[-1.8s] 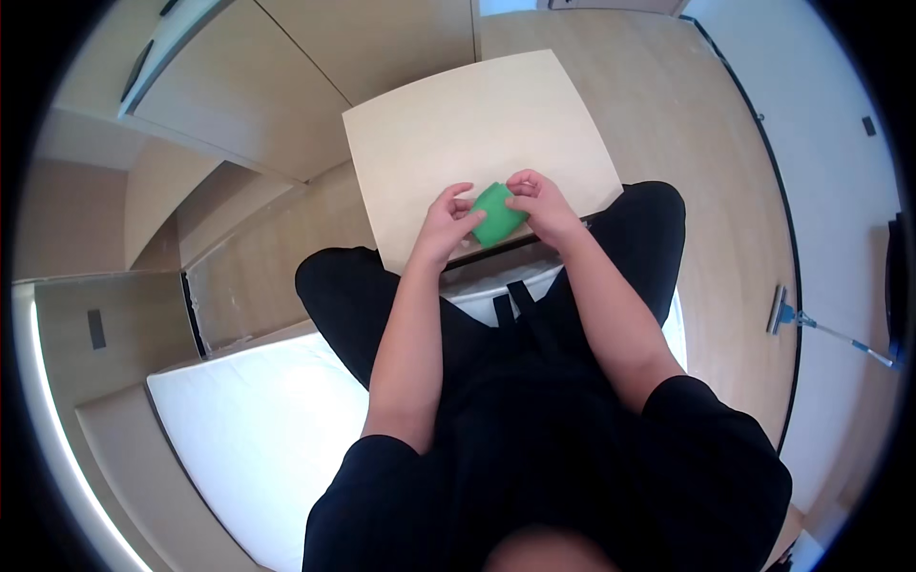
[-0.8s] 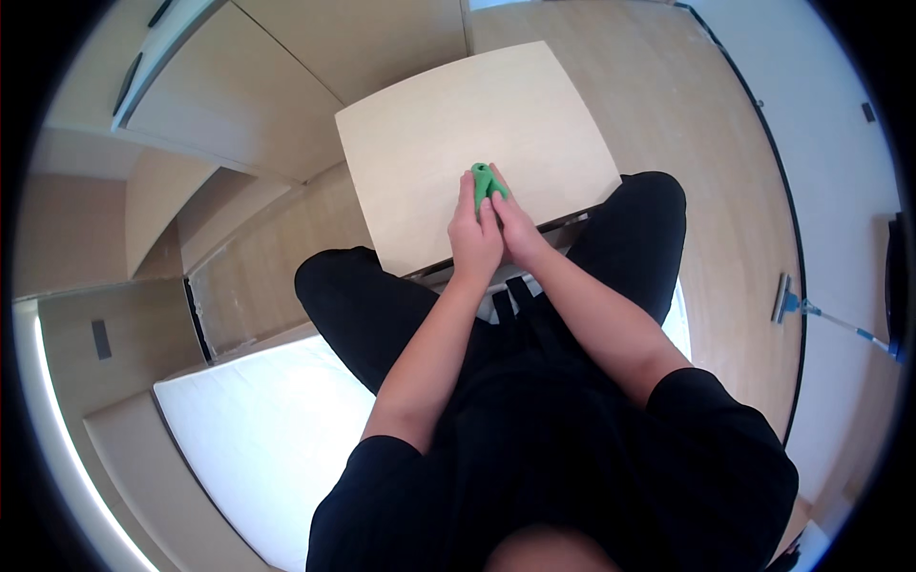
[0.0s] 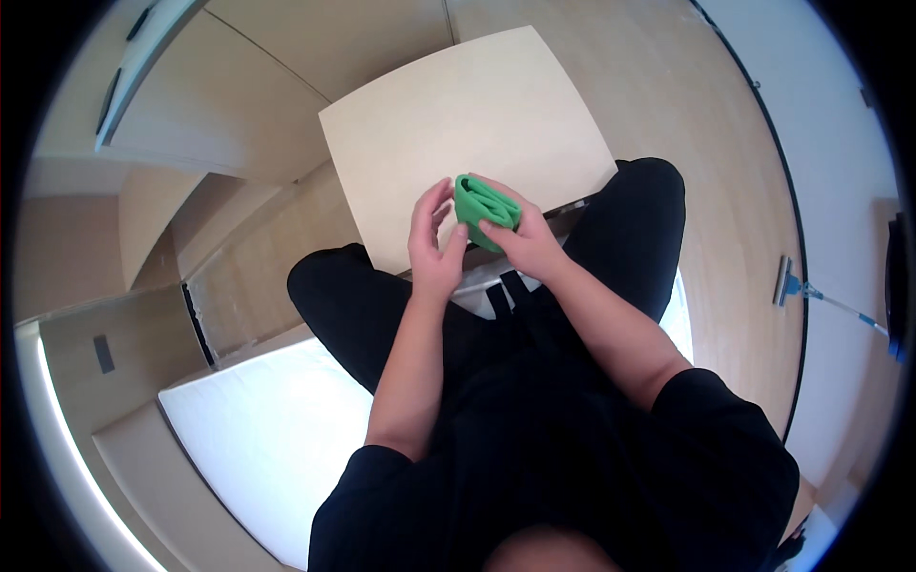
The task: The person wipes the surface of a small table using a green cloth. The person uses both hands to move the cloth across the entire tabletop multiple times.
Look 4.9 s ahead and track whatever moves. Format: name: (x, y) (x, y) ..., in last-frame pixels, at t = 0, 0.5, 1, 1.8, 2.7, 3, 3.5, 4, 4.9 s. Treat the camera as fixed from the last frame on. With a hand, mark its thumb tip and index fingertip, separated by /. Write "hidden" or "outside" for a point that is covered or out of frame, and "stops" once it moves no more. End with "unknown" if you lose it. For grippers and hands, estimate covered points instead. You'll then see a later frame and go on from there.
green and gray cleaning cloth: (484, 212) (476, 208) (480, 176) (458, 182) (450, 188) (463, 186) (467, 175) (432, 68) (445, 163)
left hand: (462, 224)/(443, 181) (461, 212)/(453, 193) (437, 207)/(424, 187) (444, 204)/(430, 187) (448, 214)/(437, 179) (447, 216)/(434, 192) (388, 194)/(395, 178) (343, 105)/(337, 102) (437, 173)/(427, 137)
right hand: (482, 223)/(473, 176) (483, 213)/(474, 194) (512, 190)/(520, 183) (473, 198)/(480, 178) (510, 178)/(517, 172) (553, 167)/(559, 155) (521, 142)/(519, 135) (508, 26)/(503, 20) (445, 176)/(431, 140)

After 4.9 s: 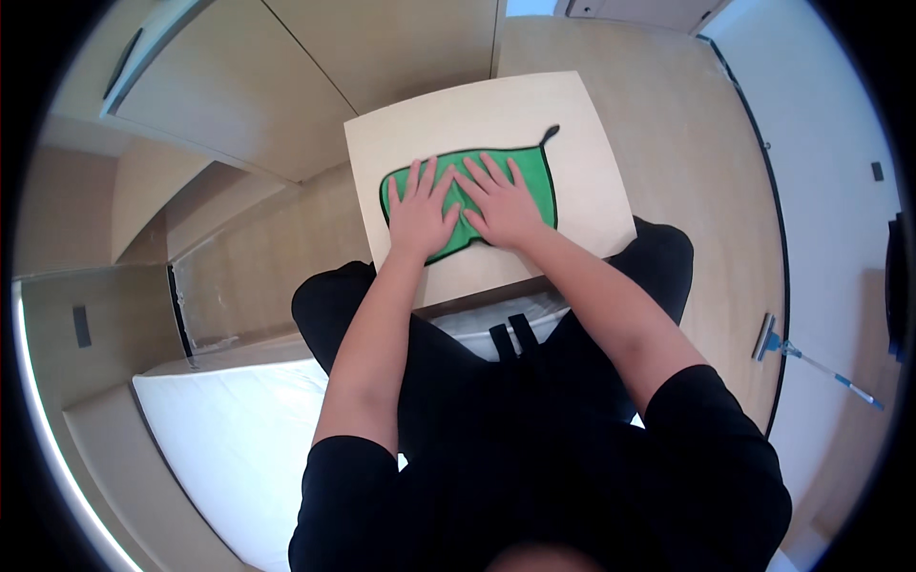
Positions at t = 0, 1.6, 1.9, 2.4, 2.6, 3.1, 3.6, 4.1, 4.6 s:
green and gray cleaning cloth: (467, 199) (449, 219) (442, 222) (396, 146) (385, 131) (386, 121) (450, 204) (489, 223) (484, 123)
left hand: (458, 208)/(453, 170) (439, 223)/(414, 191) (429, 225)/(399, 198) (380, 146)/(349, 133) (367, 126)/(351, 132) (367, 117)/(353, 110) (442, 212)/(425, 179) (487, 228)/(472, 191) (477, 122)/(459, 96)
right hand: (467, 214)/(458, 174) (454, 228)/(459, 184) (445, 231)/(445, 193) (397, 148)/(391, 120) (389, 126)/(391, 113) (384, 113)/(387, 86) (456, 211)/(456, 168) (499, 232)/(493, 195) (492, 124)/(492, 95)

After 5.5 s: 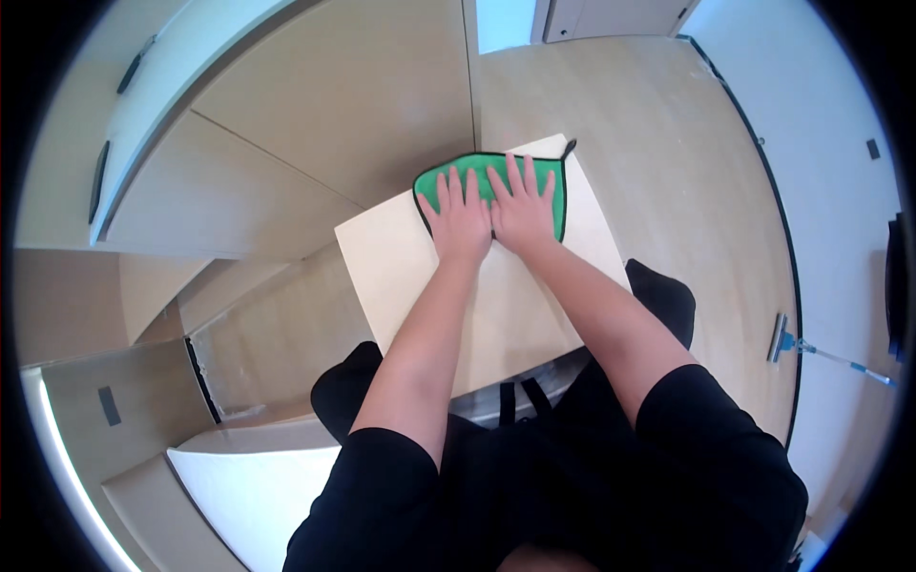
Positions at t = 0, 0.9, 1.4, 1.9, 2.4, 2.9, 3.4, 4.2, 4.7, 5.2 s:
green and gray cleaning cloth: (488, 196) (532, 256) (536, 144) (526, 146) (488, 263) (465, 327) (402, 261) (379, 220) (424, 314) (533, 325)
left hand: (483, 202)/(468, 172) (525, 262)/(522, 226) (527, 144)/(522, 121) (521, 144)/(514, 112) (477, 278)/(468, 243) unknown
right hand: (494, 202)/(492, 169) (535, 263)/(541, 230) (539, 153)/(547, 131) (527, 146)/(538, 117) (487, 277)/(487, 236) (470, 338)/(455, 302) (402, 269)/(384, 237) (376, 217)/(370, 177) (419, 335)/(396, 298) (533, 310)/(543, 273)

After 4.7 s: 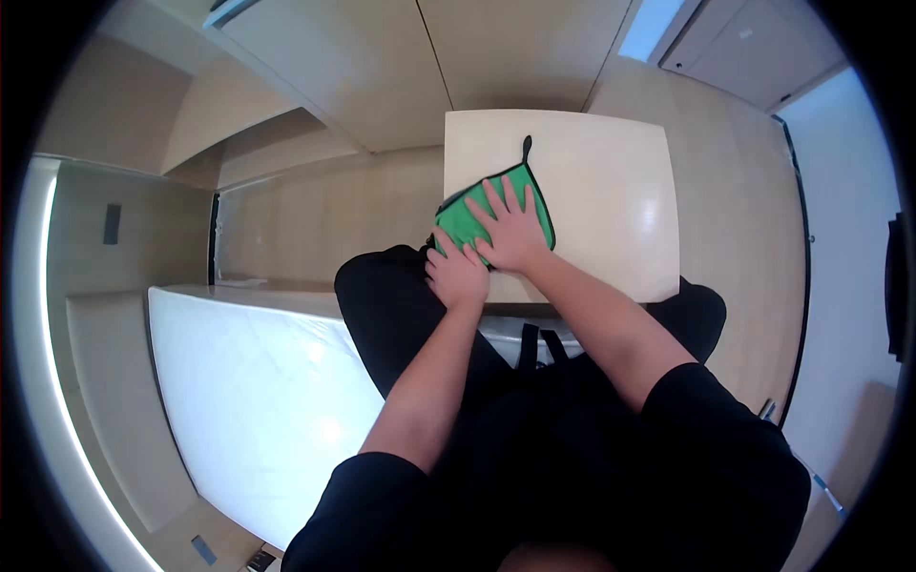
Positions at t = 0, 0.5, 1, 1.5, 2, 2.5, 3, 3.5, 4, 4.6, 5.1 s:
green and gray cleaning cloth: (488, 225) (581, 276) (628, 202) (638, 144) (638, 178) (601, 250) (509, 243) (497, 146) (486, 123) (525, 222) (532, 268)
left hand: (470, 247)/(437, 231) (578, 283)/(543, 256) (618, 214)/(616, 180) (633, 149)/(636, 123) (632, 196)/(636, 166) unknown
right hand: (476, 242)/(470, 199) (584, 264)/(605, 234) (636, 207)/(666, 189) (643, 143)/(653, 153) (648, 188)/(658, 203) (604, 257)/(646, 260) (516, 247)/(535, 215) unknown

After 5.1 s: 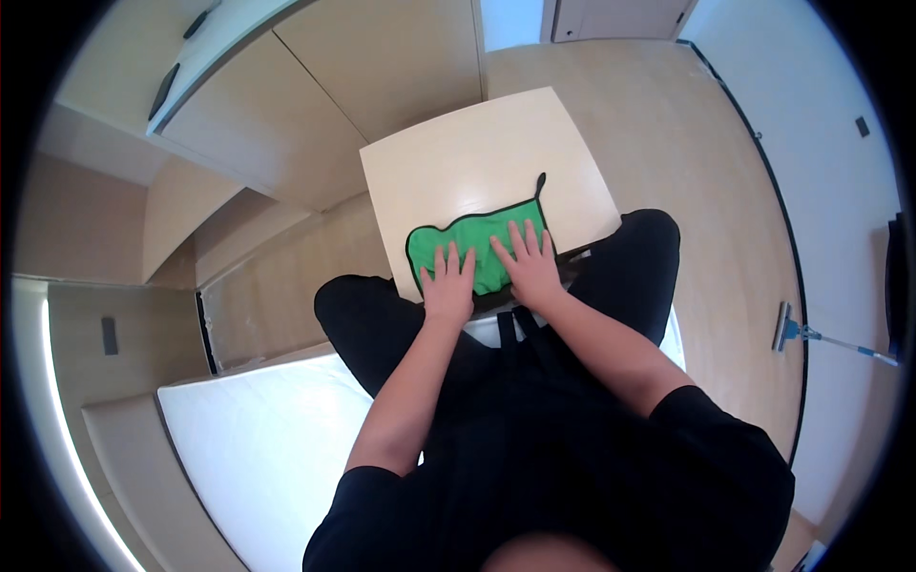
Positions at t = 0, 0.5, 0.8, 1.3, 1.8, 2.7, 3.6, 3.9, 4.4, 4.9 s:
green and gray cleaning cloth: (482, 255) (501, 277) (483, 235) (478, 217) (454, 150) (450, 138) (498, 225) (517, 175) (522, 111) (525, 112)
left hand: (462, 290)/(470, 251) (440, 301)/(446, 283) (410, 243)/(413, 226) (480, 232)/(464, 201) (453, 159)/(444, 134) (447, 145)/(434, 121) (493, 234)/(482, 201) (513, 179)/(504, 151) (515, 102)/(506, 92) (516, 93)/(507, 78)
right hand: (513, 278)/(496, 241) (559, 258)/(552, 250) (560, 177)/(551, 155) (485, 224)/(477, 193) (459, 152)/(457, 126) (456, 142)/(459, 113) (503, 232)/(507, 197) (523, 178)/(529, 147) (526, 101)/(539, 89) (525, 93)/(535, 79)

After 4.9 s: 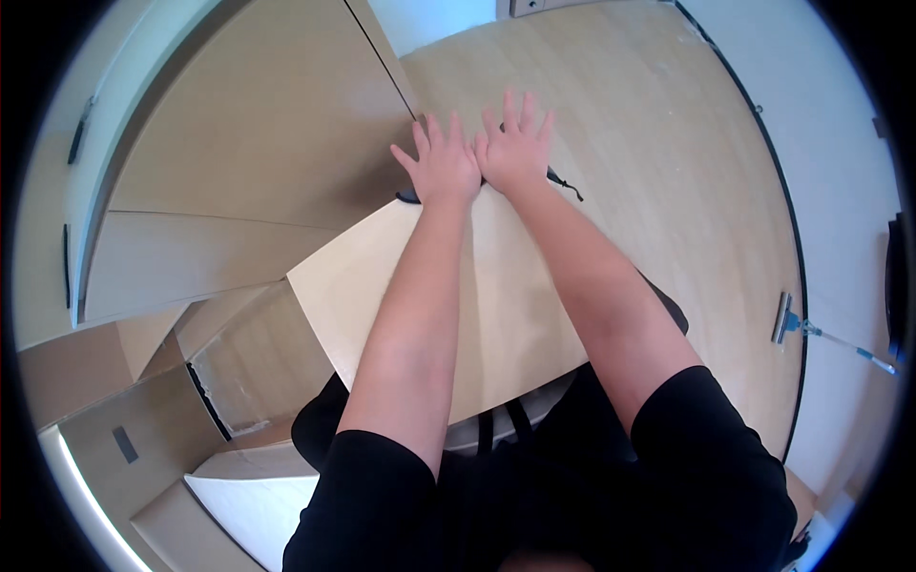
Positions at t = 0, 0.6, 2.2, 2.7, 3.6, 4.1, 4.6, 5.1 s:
green and gray cleaning cloth: (482, 164) (442, 319) (337, 243) (411, 299) (514, 208) (509, 147) (491, 180) (423, 356)
left hand: (466, 140)/(451, 115) (439, 330)/(419, 300) (320, 244)/(312, 241) (413, 310)/(384, 283) (519, 214)/(511, 176) (506, 141)/(494, 135) (489, 187)/(476, 153) (428, 374)/(395, 354)
right hand: (479, 138)/(491, 108) (444, 330)/(440, 289) (326, 234)/(329, 198) (423, 304)/(416, 263) (527, 213)/(552, 173) (516, 136)/(526, 130) (495, 184)/(497, 149) (431, 374)/(414, 344)

